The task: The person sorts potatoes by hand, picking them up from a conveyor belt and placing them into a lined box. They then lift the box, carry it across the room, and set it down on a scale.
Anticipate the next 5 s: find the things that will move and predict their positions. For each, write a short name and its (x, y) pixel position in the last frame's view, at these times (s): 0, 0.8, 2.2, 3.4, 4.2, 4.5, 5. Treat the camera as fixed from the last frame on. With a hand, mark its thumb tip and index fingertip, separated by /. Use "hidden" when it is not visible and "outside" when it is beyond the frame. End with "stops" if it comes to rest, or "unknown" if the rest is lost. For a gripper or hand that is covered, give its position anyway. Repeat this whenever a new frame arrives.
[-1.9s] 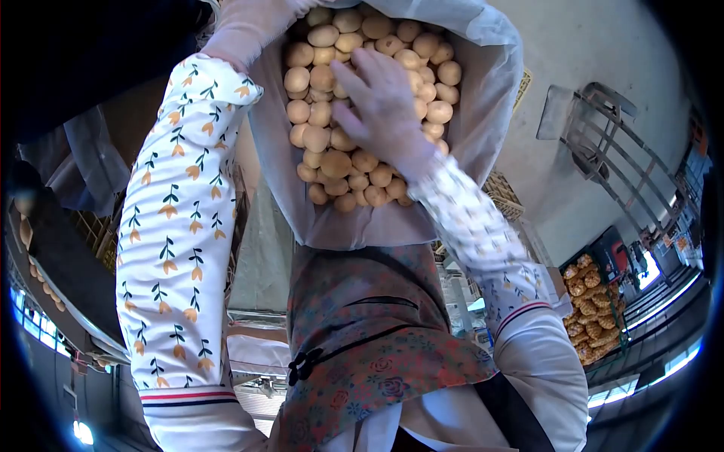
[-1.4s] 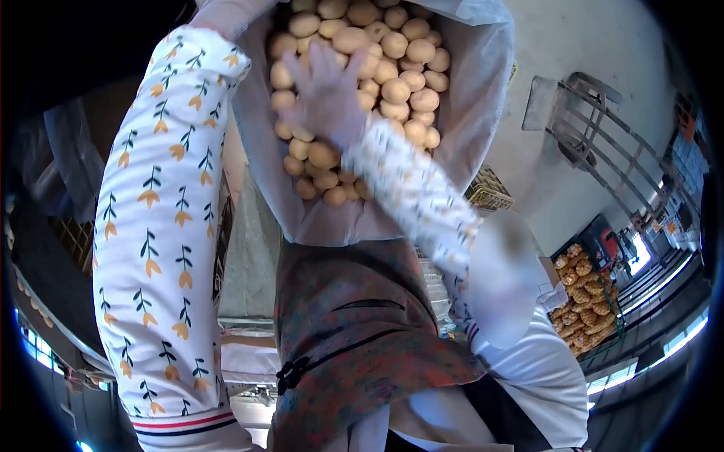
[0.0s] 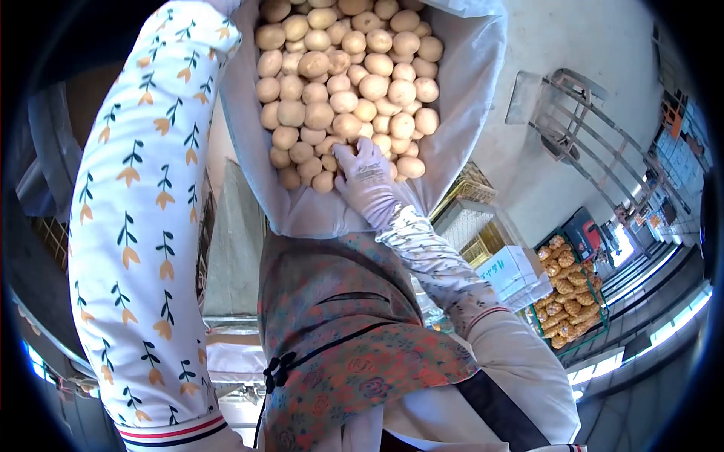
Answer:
small yellow potato: hidden hidden (275, 272) (163, 415) outside hidden hidden

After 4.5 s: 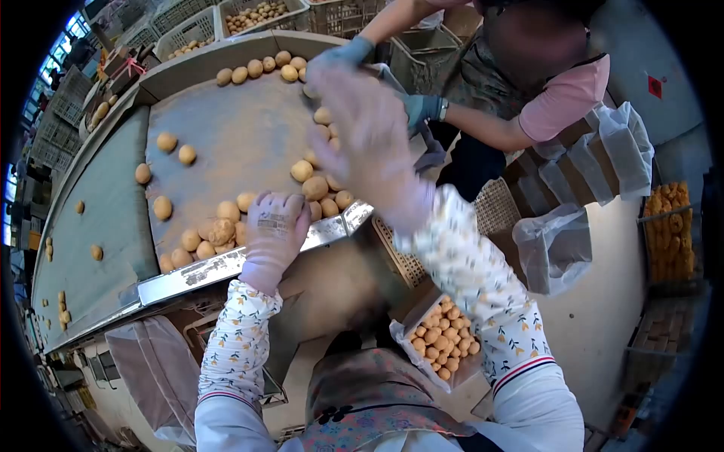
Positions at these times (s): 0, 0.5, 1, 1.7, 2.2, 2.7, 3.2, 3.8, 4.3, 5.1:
left hand: (307, 206)/(301, 205) (446, 289)/(454, 271) (497, 262)/(494, 248) (495, 263)/(487, 246) (492, 262)/(486, 243) (497, 260)/(492, 248) (496, 260)/(491, 248) (493, 261)/(485, 243) (494, 261)/(489, 244) (496, 259)/(493, 247)
right hand: (327, 130)/(347, 70) (449, 330)/(453, 326) (496, 290)/(500, 287) (475, 302)/(477, 297) (469, 282)/(472, 276) (461, 328)/(462, 323) (464, 260)/(467, 254) (466, 273)/(463, 269) (457, 332)/(458, 321) (487, 291)/(494, 285)

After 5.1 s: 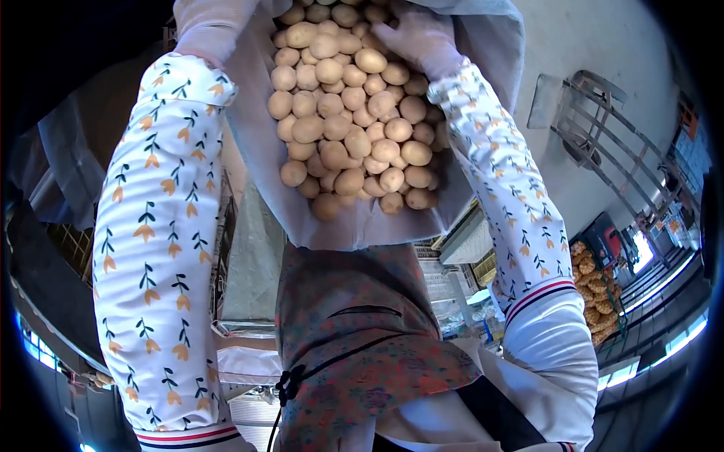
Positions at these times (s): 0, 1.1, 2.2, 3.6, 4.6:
oval yellow potato: hidden (363, 161) outside hidden hidden
left hand: outside outside (148, 413)/(137, 421) (250, 227)/(170, 210) outside
right hand: (377, 19)/outside (356, 173)/(355, 150) outside outside (347, 168)/(351, 138)

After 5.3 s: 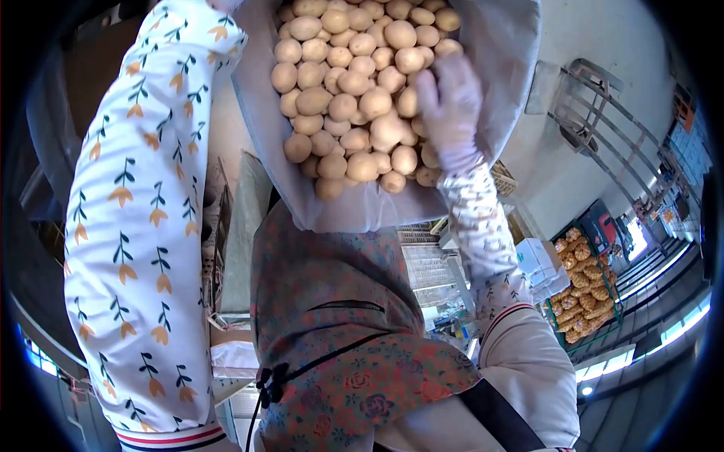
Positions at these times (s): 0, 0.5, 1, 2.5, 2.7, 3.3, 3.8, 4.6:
white-lined cardboard box of potatoes: (373, 90) (373, 90) (373, 90) (388, 78) (389, 74) (388, 61) (374, 74) (390, 24)

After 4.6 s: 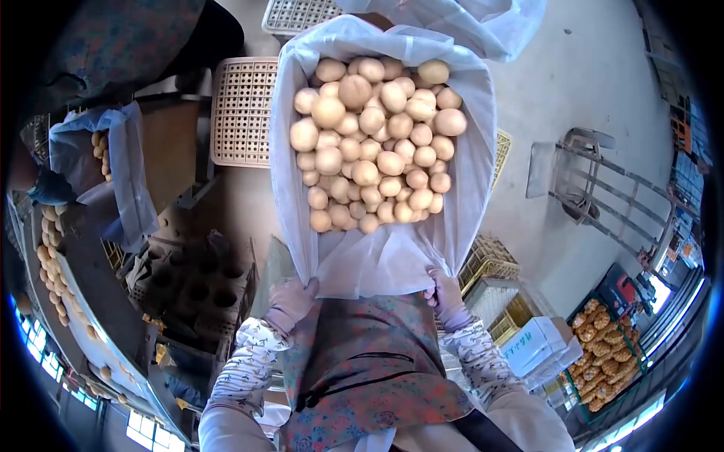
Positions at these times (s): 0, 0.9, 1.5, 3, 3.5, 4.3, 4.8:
white-lined cardboard box of potatoes: (379, 153) (376, 171) stops
left hand: (313, 284)/(311, 283) (315, 300)/(311, 290) (305, 261)/(290, 252) (286, 137)/(275, 144) (287, 137)/(270, 140) (286, 137)/(272, 144) (285, 137)/(273, 147)
right hand: (430, 268)/(424, 276) (427, 272)/(418, 275) (442, 268)/(462, 257) (374, 248)/(366, 231) (313, 115)/(321, 105) (359, 176)/(360, 155) (359, 247)/(360, 225)

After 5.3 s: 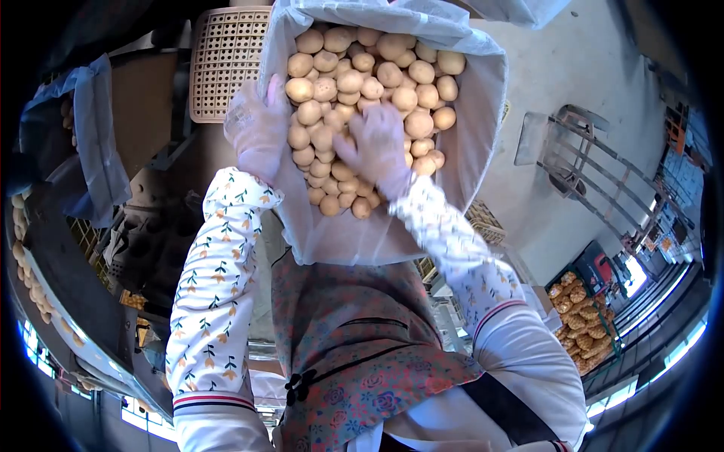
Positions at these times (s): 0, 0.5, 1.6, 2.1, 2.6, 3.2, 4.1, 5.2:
round tan potato: hidden hidden (374, 98) (434, 116) (481, 91) (348, 191) hidden hidden
right hand: (344, 131)/(354, 125) (317, 66)/(336, 54) (378, 122)/(350, 62) (455, 92)/(423, 78) (484, 98)/(474, 61) (344, 169)/(337, 164) (311, 178)/(313, 145) (314, 214)/(319, 196)

